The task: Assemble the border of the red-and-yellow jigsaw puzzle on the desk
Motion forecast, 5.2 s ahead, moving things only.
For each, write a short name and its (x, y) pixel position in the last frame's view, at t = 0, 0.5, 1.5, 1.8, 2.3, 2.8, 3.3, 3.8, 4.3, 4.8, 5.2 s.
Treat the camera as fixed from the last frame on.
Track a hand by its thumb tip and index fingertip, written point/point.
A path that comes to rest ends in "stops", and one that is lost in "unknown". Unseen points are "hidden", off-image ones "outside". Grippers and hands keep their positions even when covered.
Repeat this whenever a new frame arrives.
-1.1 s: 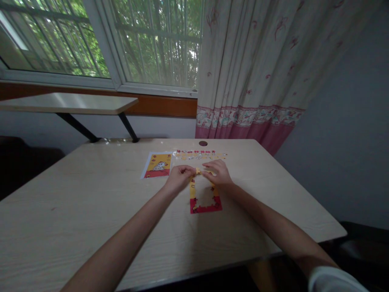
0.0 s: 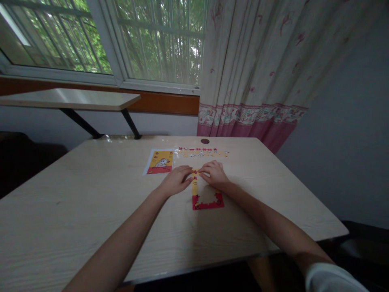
yellow jigsaw piece: hidden hidden hidden hidden hidden (198, 153) (198, 153) (204, 162) (203, 177) (202, 171) (200, 172)
left hand: (193, 179)/(195, 173) (193, 179)/(195, 172) (193, 179)/(196, 172) (193, 179)/(196, 173) (193, 179)/(195, 173) (193, 179)/(195, 172) (193, 179)/(196, 173) (194, 176)/(196, 173) (200, 178)/(201, 180) (197, 172)/(197, 174) (194, 178)/(195, 172)
right hand: (200, 174)/(199, 172) (200, 174)/(199, 174) (198, 176)/(199, 172) (199, 175)/(200, 176) (213, 157)/(215, 159) (205, 152)/(204, 153) (199, 153)/(199, 152) (206, 161)/(203, 160) (204, 173)/(202, 168) (205, 172)/(205, 169) (201, 174)/(202, 172)

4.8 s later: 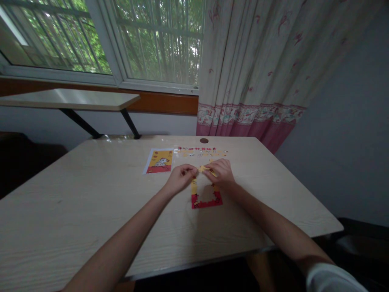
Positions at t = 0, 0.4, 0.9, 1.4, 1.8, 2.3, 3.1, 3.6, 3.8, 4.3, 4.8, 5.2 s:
yellow jigsaw piece: hidden hidden hidden hidden hidden (221, 154) (221, 154) (221, 154) (221, 153) (219, 151) (203, 170) (204, 168)
right hand: (204, 171)/(204, 168) (200, 173)/(201, 171) (200, 173)/(199, 173) (202, 173)/(198, 172) (214, 175)/(211, 169) (213, 176)/(211, 170) (213, 177)/(211, 169) (225, 152)/(224, 152) (222, 150)/(221, 150) (220, 151)/(221, 151) (205, 172)/(207, 171) (209, 167)/(208, 166)

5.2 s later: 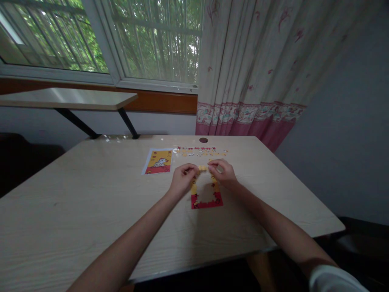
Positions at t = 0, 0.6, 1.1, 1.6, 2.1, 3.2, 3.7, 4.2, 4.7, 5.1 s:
yellow jigsaw piece: hidden hidden hidden hidden (178, 154) (178, 154) (178, 154) (178, 153) (193, 161) (188, 169)
left hand: (197, 170)/(198, 172) (192, 171)/(196, 170) (192, 175)/(198, 173) (194, 177)/(202, 173) (194, 177)/(202, 173) (184, 173)/(191, 171) (184, 175)/(191, 172) (184, 176)/(191, 172) (187, 169)/(191, 167) (185, 171)/(187, 170)
right hand: (208, 167)/(207, 166) (209, 168)/(209, 168) (207, 172)/(207, 172) (208, 173)/(207, 173) (207, 174)/(206, 174) (210, 166)/(210, 166) (184, 150)/(182, 150) (180, 153)/(180, 152) (194, 160)/(193, 159) (208, 171)/(206, 172)

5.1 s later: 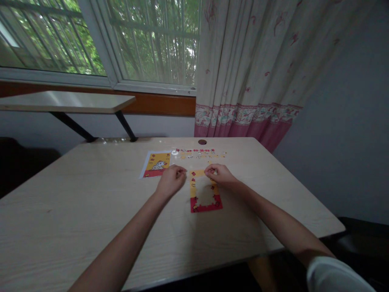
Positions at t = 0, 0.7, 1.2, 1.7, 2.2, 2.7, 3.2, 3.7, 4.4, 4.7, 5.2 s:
yellow jigsaw piece: (187, 172) (193, 171) (207, 168) (208, 173) (207, 173) (207, 174) hidden hidden hidden hidden hidden
left hand: (184, 173)/(186, 172) (192, 171)/(193, 173) (192, 172)/(192, 169) (191, 179)/(193, 173) (191, 179)/(193, 174) (192, 179)/(193, 174) (190, 178)/(193, 175) (193, 181)/(194, 178) stops
right hand: (207, 173)/(205, 174) (205, 174)/(204, 170) (208, 171)/(207, 166) (209, 174)/(209, 171) (208, 174)/(207, 173) (207, 174)/(207, 174) (212, 173)/(210, 172) (212, 178)/(209, 175) stops

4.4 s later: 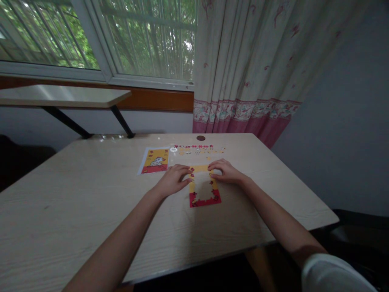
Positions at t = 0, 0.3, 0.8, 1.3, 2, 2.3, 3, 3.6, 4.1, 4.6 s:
yellow jigsaw piece: (218, 152) (218, 152) (218, 152) (216, 155) (214, 160) (200, 169) (199, 169) (199, 170) (195, 172) (196, 173)
left hand: (191, 180)/(193, 173) (192, 179)/(193, 174) (190, 178)/(192, 173) (186, 174)/(191, 170) (187, 172)/(192, 171) (196, 173)/(197, 174) (197, 171)/(197, 175) (186, 172)/(187, 169) (189, 176)/(189, 171) (190, 177)/(189, 171)

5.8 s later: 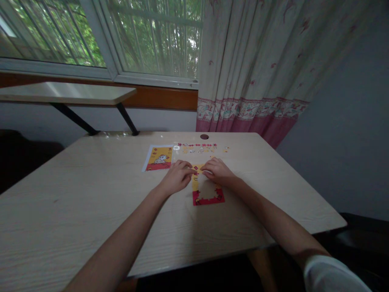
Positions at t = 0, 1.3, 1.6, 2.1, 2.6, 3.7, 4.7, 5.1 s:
yellow jigsaw piece: hidden hidden hidden (187, 150) (187, 150) (185, 149) (202, 167) (203, 169)
left hand: (190, 175)/(197, 173) (193, 176)/(198, 174) (194, 176)/(198, 175) (193, 176)/(201, 172) (193, 176)/(202, 173) (193, 176)/(199, 173) (196, 170)/(199, 171) (201, 170)/(201, 174)
right hand: (203, 173)/(201, 171) (204, 174)/(202, 174) (204, 174)/(202, 174) (216, 173)/(213, 166) (216, 174)/(213, 168) (186, 147)/(187, 147) (205, 167)/(203, 162) (206, 172)/(204, 167)

